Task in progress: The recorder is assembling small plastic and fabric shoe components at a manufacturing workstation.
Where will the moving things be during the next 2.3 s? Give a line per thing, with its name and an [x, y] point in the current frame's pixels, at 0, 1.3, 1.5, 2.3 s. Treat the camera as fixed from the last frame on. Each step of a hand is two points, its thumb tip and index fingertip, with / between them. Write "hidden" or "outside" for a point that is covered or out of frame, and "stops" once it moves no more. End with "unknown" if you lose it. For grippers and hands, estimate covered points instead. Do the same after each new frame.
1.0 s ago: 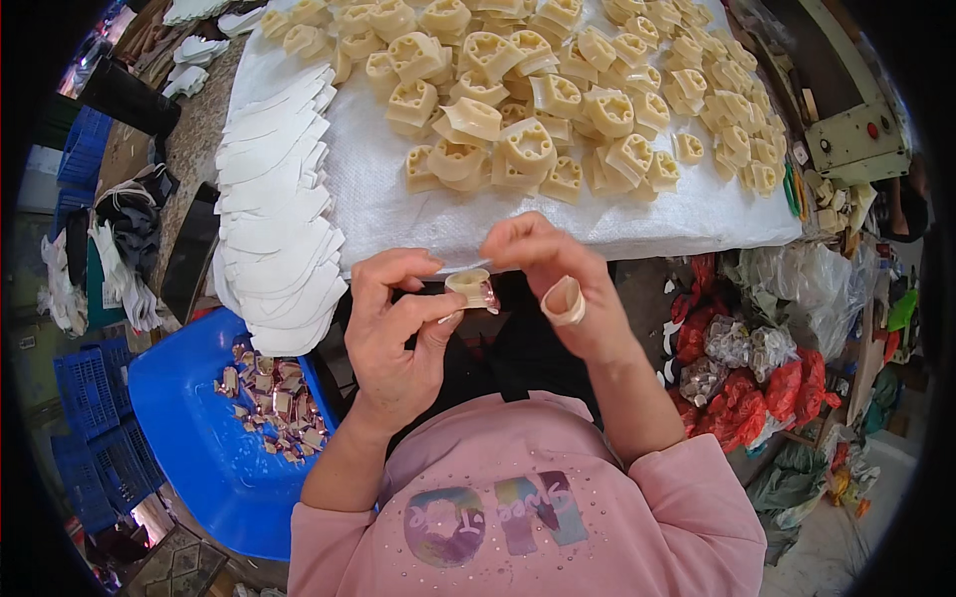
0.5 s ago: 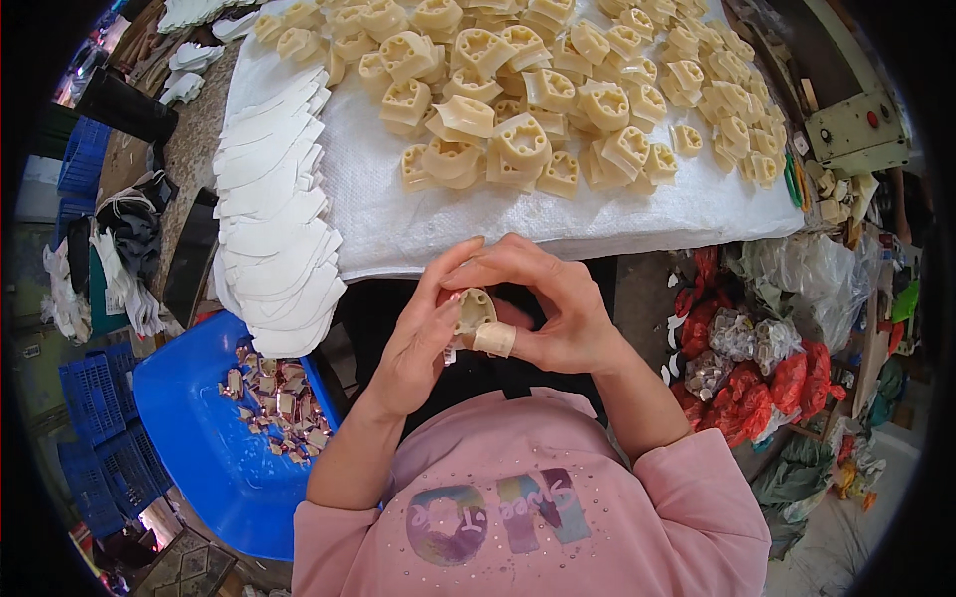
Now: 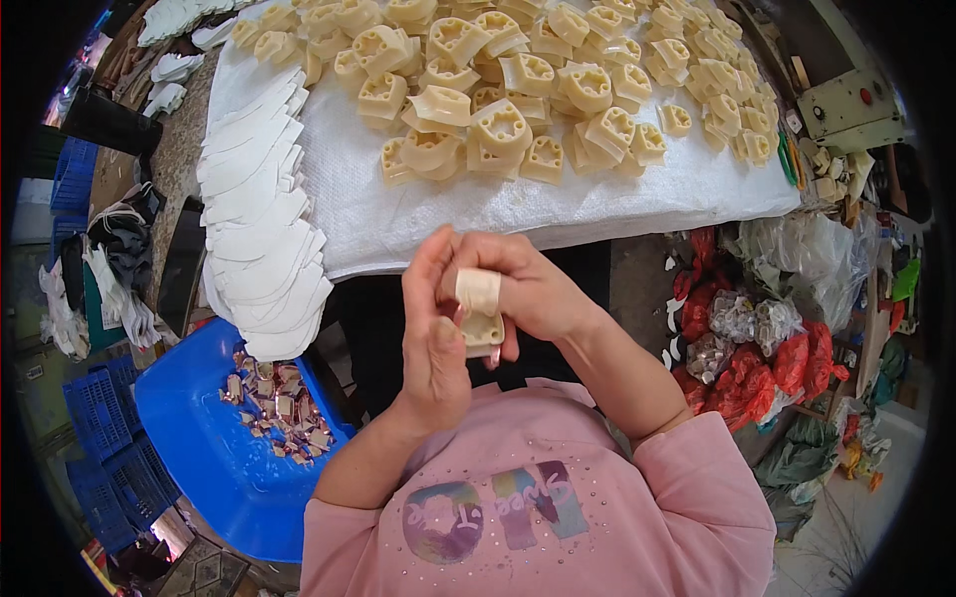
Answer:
beige plastic heel with shiny pink covering: [480, 328] [439, 285] [436, 283] [465, 312]
left hand: [435, 322]/[428, 225] [484, 338]/[404, 222] [473, 312]/[428, 242] [489, 306]/[450, 276]
right hand: [452, 284]/[454, 305] [446, 281]/[456, 257] [464, 255]/[452, 252] [474, 277]/[448, 283]

